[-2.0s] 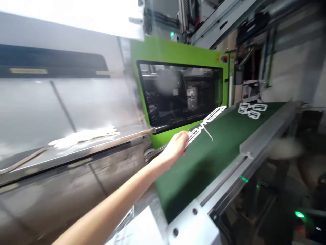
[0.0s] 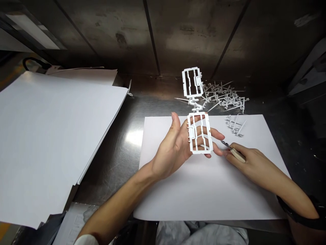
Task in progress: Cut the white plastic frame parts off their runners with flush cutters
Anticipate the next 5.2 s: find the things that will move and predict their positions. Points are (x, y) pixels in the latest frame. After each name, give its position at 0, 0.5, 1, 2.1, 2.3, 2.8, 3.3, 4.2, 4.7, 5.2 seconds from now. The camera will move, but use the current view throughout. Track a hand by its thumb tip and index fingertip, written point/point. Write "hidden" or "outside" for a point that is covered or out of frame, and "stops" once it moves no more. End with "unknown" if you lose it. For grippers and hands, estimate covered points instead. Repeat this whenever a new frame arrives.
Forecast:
white plastic frame part: (200, 133) (203, 137) (200, 138) (222, 166) (222, 167) (221, 166) (206, 143) (196, 142) (177, 130) (190, 137)
white plastic frame part: (193, 82) (198, 83) (202, 91) (252, 123) (259, 127) (260, 129) (234, 87) (205, 93) (174, 87) (191, 77)
white S-shaped plastic runner: (196, 105) (200, 107) (201, 111) (235, 144) (237, 147) (237, 149) (217, 119) (200, 115) (175, 105) (190, 107)
flush cutters with cream handles: (233, 151) (234, 152) (236, 147) (296, 127) (310, 127) (316, 128) (305, 128) hidden hidden (265, 137)
left hand: (176, 109)/(214, 119) (180, 114)/(216, 125) (200, 126)/(210, 127) (226, 152)/(232, 162) (221, 147)/(232, 163) (221, 142)/(231, 171) (213, 131)/(219, 143) (173, 120)/(197, 133) (157, 110)/(180, 123) (171, 117)/(204, 124)
right hand: (224, 152)/(233, 161) (224, 151)/(230, 159) (226, 148)/(232, 157) (271, 124)/(264, 128) (277, 125)/(274, 132) (280, 126)/(280, 133) (275, 129)/(270, 128) unknown

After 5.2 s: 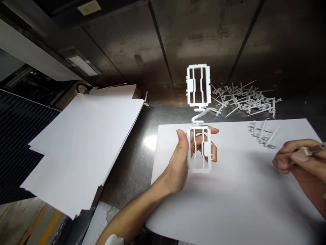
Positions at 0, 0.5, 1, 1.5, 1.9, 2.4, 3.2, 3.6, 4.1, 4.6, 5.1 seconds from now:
white plastic frame part: (200, 149) (204, 162) (207, 160) (220, 153) (222, 155) (223, 160) (224, 162) (224, 162) (191, 152) (183, 151) (183, 151)
white plastic frame part: (199, 85) (218, 92) (218, 96) (252, 107) (269, 117) (287, 138) (287, 144) (284, 145) (244, 146) (254, 154) (226, 166)
white S-shaped plastic runner: (199, 116) (209, 130) (211, 130) (234, 131) (242, 139) (250, 153) (252, 156) (251, 156) (237, 152) (257, 159) (235, 137)
flush cutters with cream handles: (312, 151) (315, 151) (318, 148) (274, 171) (267, 171) (266, 179) (265, 180) (262, 179) (286, 175) (287, 166) (306, 149)
left hand: (178, 128)/(218, 134) (180, 136)/(229, 163) (196, 136)/(224, 160) (238, 164)/(228, 150) (239, 162)/(237, 154) (242, 168)/(241, 169) (240, 169)/(240, 172) (241, 168)/(237, 172) (200, 154)/(190, 158) (226, 158)/(224, 136) (246, 167)/(240, 163)
right hand: (286, 154)/(285, 155) (285, 158)/(271, 155) (289, 150)/(273, 153) (253, 169)/(258, 175) (249, 171)/(256, 180) (247, 178)/(248, 184) (245, 180)/(256, 195) (241, 179)/(256, 198) (257, 173)/(278, 189) (259, 161)/(261, 161) (281, 156)/(268, 159)

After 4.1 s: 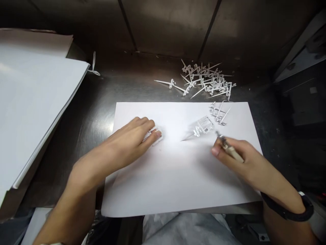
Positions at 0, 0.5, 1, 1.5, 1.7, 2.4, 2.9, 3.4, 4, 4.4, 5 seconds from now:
white plastic frame part: (154, 135) (146, 135) stops
white plastic frame part: (203, 126) (209, 131) (183, 144) (166, 124) (165, 123) (168, 125) (169, 142) (176, 134) (181, 139) (182, 142) (182, 144)
white S-shaped plastic runner: (197, 131) (210, 136) (194, 114) (171, 90) (168, 89) (167, 90) (179, 106) (184, 104) (202, 128) (204, 132) (205, 135)
flush cutters with cream handles: (228, 146) (230, 140) (244, 124) (250, 125) (246, 126) (245, 130) (253, 129) (240, 134) (214, 150) (213, 151) (214, 154)
left hand: (162, 136)/(152, 141) (186, 137)/(186, 116) (200, 143)/(196, 140) (157, 103)/(187, 112) (153, 102)/(184, 108) (156, 107)/(185, 109) (188, 137)/(189, 129) (172, 114)/(196, 119) (195, 140)/(195, 149) (196, 142)/(195, 153) (199, 151)/(196, 158)
right hand: (209, 148)/(222, 158) (212, 138)/(213, 138) (227, 132)/(218, 135) (233, 134)/(230, 147) (233, 135)/(220, 142) (225, 138)/(228, 157) (238, 131)/(236, 153) (223, 139)/(219, 154) (201, 152)/(209, 159) (200, 154)/(210, 163) (200, 155)/(209, 169)

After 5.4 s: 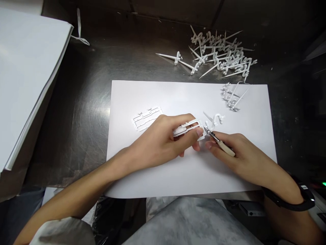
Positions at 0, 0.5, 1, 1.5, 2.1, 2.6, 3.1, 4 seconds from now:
white plastic frame part: (189, 129) (190, 131) (189, 130) (182, 121) (167, 96) (175, 106) (174, 105) (144, 109)
white S-shaped plastic runner: (215, 120) (217, 123) (216, 122) (241, 71) stops
flush cutters with cream handles: (220, 142) (223, 145) (219, 142) (221, 138) (216, 134) (217, 135) (216, 134) (214, 136)
left hand: (202, 138)/(202, 145) (204, 138)/(205, 148) (203, 136)/(200, 146) (204, 125)/(197, 132) (131, 52)/(178, 57) (130, 58)/(185, 64) (130, 53)/(182, 64) (156, 91)/(175, 92)
right hand: (206, 142)/(213, 154) (206, 148)/(206, 157) (207, 144)/(214, 156) (205, 138)/(224, 151) (213, 134)/(210, 115) (212, 136)/(212, 131) (212, 136)/(213, 132) (210, 139)/(211, 133)

